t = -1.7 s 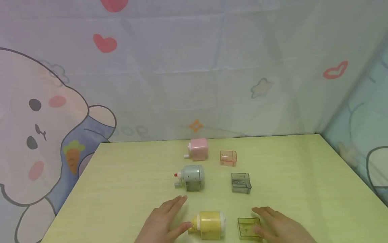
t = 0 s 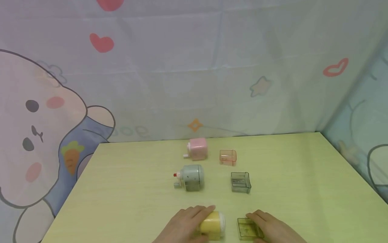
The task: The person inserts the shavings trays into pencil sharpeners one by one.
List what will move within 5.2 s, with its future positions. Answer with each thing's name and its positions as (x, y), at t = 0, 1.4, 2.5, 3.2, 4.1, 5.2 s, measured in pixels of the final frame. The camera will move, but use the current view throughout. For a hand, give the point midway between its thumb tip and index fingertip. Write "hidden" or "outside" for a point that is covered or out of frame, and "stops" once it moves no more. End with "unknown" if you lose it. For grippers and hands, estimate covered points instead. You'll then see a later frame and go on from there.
yellow pencil sharpener: (210, 225) (210, 224) (212, 224) (216, 224) (220, 224) (223, 224)
left hand: (216, 214) (216, 214) (218, 214) (221, 213) (225, 213) (227, 213)

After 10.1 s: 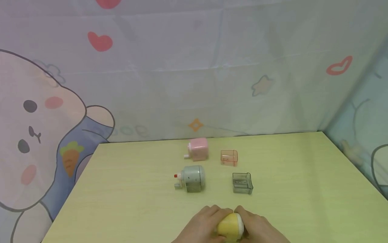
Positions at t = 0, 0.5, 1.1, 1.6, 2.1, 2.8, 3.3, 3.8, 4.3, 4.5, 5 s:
left hand: (232, 218) (232, 217) (232, 218) (232, 217) (231, 217) (232, 217) (226, 200) (216, 189) (209, 179) (208, 177) (206, 173)
right hand: (234, 223) (234, 222) (233, 221) (231, 219) (231, 219) (233, 220) (240, 213) (242, 203) (241, 194) (240, 192) (237, 189)

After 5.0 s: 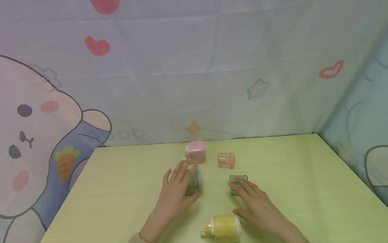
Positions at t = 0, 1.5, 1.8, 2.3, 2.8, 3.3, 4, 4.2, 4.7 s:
grey-green pencil sharpener: (190, 182) (191, 181) (191, 181) (191, 181) (191, 181) (192, 181) (195, 181) (196, 181) (198, 182)
right hand: (234, 191) (241, 183) (243, 181) (243, 177) (243, 179) (242, 178) (241, 179) stops

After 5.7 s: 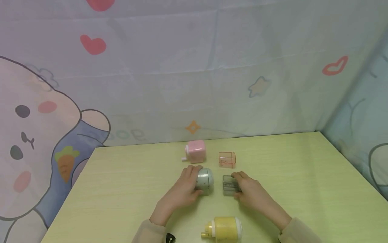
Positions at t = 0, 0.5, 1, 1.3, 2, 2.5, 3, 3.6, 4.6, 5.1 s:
grey-green pencil sharpener: (202, 182) (203, 181) (205, 181) (205, 181) (207, 181) (208, 181) (209, 181) (211, 182) (212, 182) (214, 182)
left hand: (207, 175) (208, 175) (209, 174) (210, 174) (211, 174) (212, 174) (214, 174) (215, 174) stops

